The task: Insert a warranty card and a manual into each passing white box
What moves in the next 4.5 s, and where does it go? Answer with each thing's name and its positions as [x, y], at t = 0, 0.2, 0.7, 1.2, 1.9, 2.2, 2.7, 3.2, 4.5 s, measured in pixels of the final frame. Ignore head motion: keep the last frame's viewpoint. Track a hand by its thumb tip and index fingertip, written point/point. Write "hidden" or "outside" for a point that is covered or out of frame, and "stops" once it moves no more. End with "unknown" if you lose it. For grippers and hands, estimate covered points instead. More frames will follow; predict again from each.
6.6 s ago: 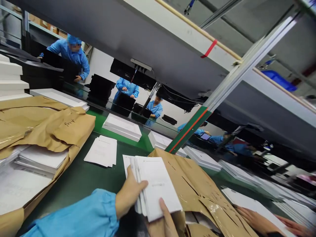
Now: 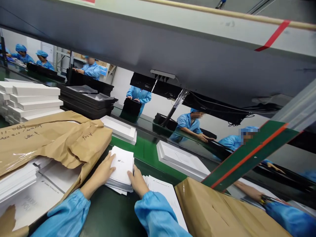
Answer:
white warranty card: hidden hidden [117, 159] [115, 159] [117, 167] [117, 172] [132, 180] [128, 165] [137, 135]
white manual booklet: hidden hidden [168, 209] [168, 209] [172, 215] [171, 215] [201, 193] [146, 165] [159, 139]
left hand: [113, 165]/[115, 153] [113, 167]/[117, 159] [116, 166]/[116, 174] [105, 162]/[105, 167] [105, 165]/[110, 162] [106, 168]/[110, 162] [124, 180]/[124, 169] [134, 167]/[129, 158] [133, 133]/[132, 134]
right hand: [130, 169]/[129, 162] [131, 178]/[131, 169] [114, 187]/[114, 169] outside/[170, 216] outside/[169, 233] outside/[175, 223] [216, 212]/[210, 203] [154, 186]/[146, 168] [164, 144]/[166, 144]

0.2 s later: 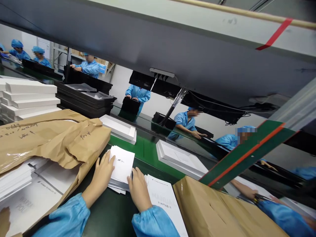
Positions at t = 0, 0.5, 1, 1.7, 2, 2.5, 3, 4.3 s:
white warranty card: hidden [115, 158] [113, 159] [116, 167] [116, 171] [131, 180] [127, 165] [136, 134]
white manual booklet: hidden [167, 208] [167, 208] [170, 214] [170, 213] [200, 192] [145, 165] [158, 138]
left hand: [112, 166]/[116, 158] [115, 165]/[114, 173] [103, 161]/[103, 166] [104, 165]/[108, 161] [105, 168]/[108, 162] [123, 179]/[123, 169] [132, 166]/[128, 157] [132, 132]/[131, 133]
right hand: [130, 177]/[130, 168] [113, 186]/[113, 169] [165, 236]/[168, 215] outside/[168, 231] outside/[174, 221] [214, 210]/[208, 202] [153, 185]/[145, 167] [163, 143]/[165, 142]

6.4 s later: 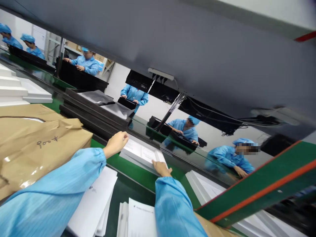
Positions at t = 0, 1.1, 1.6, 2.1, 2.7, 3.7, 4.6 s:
white warranty card: hidden [92, 173] [100, 203] [96, 221] [98, 232] [74, 231] [124, 179]
white manual booklet: hidden outside outside outside outside outside [150, 205]
left hand: [127, 139]/[128, 140] [72, 194]/[78, 191] [72, 215]/[73, 221] [72, 221]/[78, 203] outside/[91, 207] outside/[97, 222] [118, 194]/[123, 185]

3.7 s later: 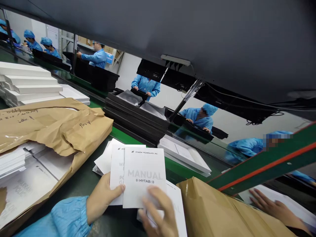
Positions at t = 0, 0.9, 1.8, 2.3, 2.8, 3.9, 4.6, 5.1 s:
white warranty card: [118, 172] [146, 150] [123, 130] [127, 133] [130, 133] [146, 149] [146, 149] [144, 151]
white manual booklet: [145, 177] [166, 168] [151, 148] [167, 159] [165, 161] [182, 161] [180, 160] [177, 160]
left hand: [127, 185]/[130, 171] [142, 157]/[145, 154] [124, 136]/[123, 130] [129, 140]/[126, 133] [130, 141]/[129, 136] [139, 154]/[141, 149] [138, 152]/[138, 146] [137, 152]/[137, 149]
right hand: [150, 203]/[153, 190] [167, 179]/[162, 175] [151, 159]/[148, 157] [168, 169]/[166, 163] [166, 174]/[160, 171] [174, 172]/[172, 167] [174, 173]/[168, 173] [168, 174]/[162, 181]

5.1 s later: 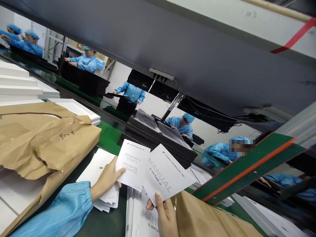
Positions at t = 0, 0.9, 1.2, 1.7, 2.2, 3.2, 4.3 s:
white manual booklet: [165, 174] [147, 176] [143, 178] stops
left hand: [125, 167]/[125, 162] [126, 167]/[125, 157] [129, 172]/[126, 161] stops
right hand: [157, 193]/[151, 200] [154, 191]/[148, 187] [152, 192]/[144, 188] [151, 193]/[142, 190] [149, 193]/[141, 190] [146, 194]/[140, 191] [146, 195]/[140, 190]

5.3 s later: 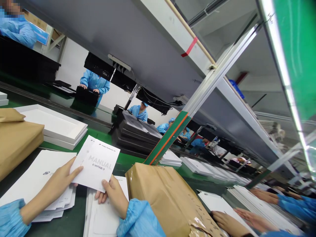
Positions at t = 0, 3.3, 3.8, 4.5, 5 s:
white warranty card: [82, 159] [75, 127] [75, 127] hidden hidden
white manual booklet: [99, 165] hidden [97, 127] [99, 135] [105, 138]
left hand: [82, 168]/[84, 158] [49, 112]/[52, 110] [65, 162]/[69, 153] [65, 161]/[69, 154] [65, 172]/[62, 161]

